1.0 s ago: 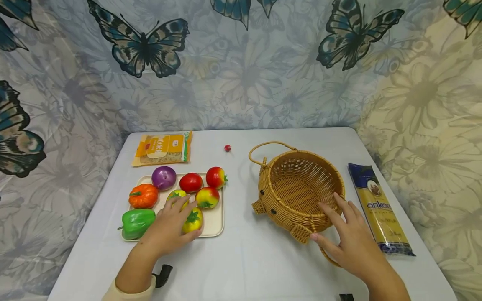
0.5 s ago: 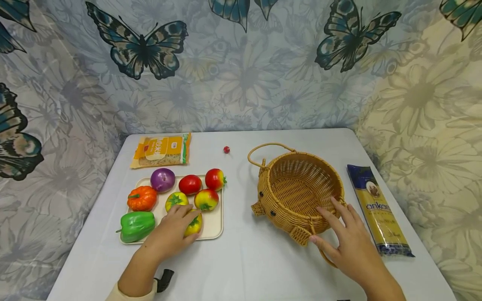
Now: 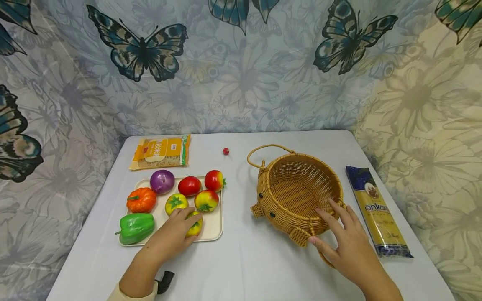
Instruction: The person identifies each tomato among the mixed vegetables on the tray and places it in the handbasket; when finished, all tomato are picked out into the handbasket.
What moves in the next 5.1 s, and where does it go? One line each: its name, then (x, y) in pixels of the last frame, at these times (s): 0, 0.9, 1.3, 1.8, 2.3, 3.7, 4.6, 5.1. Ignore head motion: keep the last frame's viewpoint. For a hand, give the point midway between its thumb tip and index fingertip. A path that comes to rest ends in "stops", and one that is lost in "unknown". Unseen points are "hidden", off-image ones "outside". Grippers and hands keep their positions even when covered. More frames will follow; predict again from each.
red and yellow tomato: (193, 224) (193, 208) (203, 199) (226, 187) (263, 182) (283, 195) (283, 206) (283, 206)
left hand: (206, 228) (206, 213) (216, 204) (239, 192) (276, 188) (303, 194) (273, 177) (248, 184)

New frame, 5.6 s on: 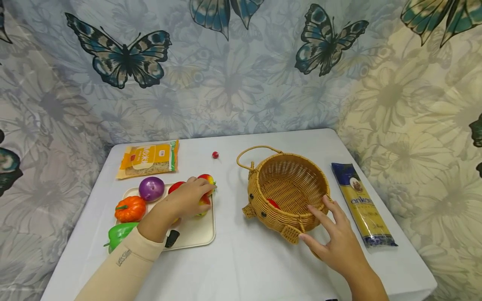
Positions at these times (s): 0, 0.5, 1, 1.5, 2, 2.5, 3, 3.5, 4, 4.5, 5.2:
red and yellow tomato: (201, 208) (199, 206) (199, 208) (199, 207) (208, 200) (222, 188) (236, 180) (255, 174) (271, 175) (281, 179) (277, 184)
left hand: (220, 198) (214, 206) (210, 208) (210, 207) (218, 203) (229, 189) (242, 181) (261, 177) (277, 178) (288, 183) (290, 190)

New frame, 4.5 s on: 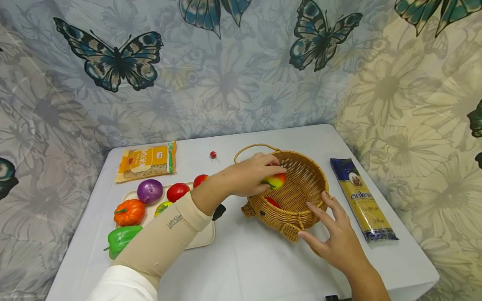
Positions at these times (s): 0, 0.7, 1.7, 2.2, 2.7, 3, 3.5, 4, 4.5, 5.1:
red and yellow tomato: (201, 181) (201, 181) (201, 181) (201, 181) (201, 181) (206, 185) (204, 185) (207, 184) (211, 182) (222, 176)
left hand: (285, 181) (287, 187) (259, 178) (236, 181) (224, 183) (220, 186) (216, 186) (219, 186) (223, 184) (235, 178)

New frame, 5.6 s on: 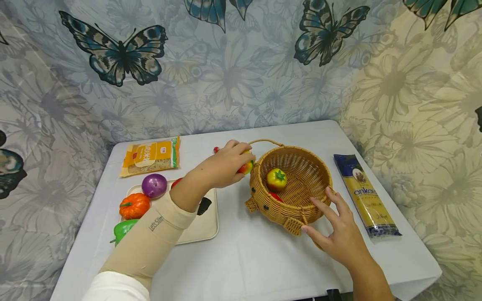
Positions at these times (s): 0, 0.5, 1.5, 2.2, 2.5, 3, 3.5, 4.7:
red and yellow tomato: (245, 166) (266, 168) (273, 183) (267, 181) stops
red and yellow tomato: (176, 183) (176, 183) (176, 183) (176, 183) (176, 183) hidden hidden (186, 187)
left hand: (257, 167) (279, 170) (295, 184) (279, 180) (262, 179) (231, 178) (211, 183) (199, 188)

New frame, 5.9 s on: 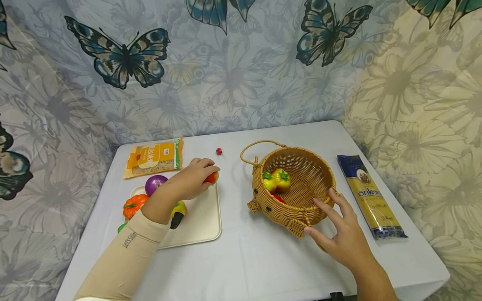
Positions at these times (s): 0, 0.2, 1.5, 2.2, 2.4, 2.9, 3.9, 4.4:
red and yellow tomato: (210, 176) (216, 174) (276, 167) (292, 184) (294, 185) (308, 191) stops
left hand: (222, 178) (227, 175) (283, 169) (300, 185) (302, 187) (300, 188) (249, 184) (219, 193)

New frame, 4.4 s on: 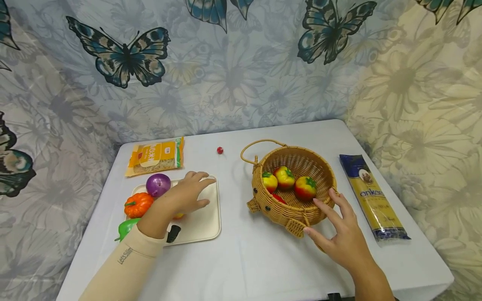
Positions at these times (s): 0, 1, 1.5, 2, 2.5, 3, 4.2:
red and yellow tomato: (178, 213) (174, 208) (176, 206) (186, 197) (201, 184) (225, 174) (295, 183)
left hand: (219, 192) (191, 208) (192, 207) (201, 198) (219, 183) (243, 174) (306, 182)

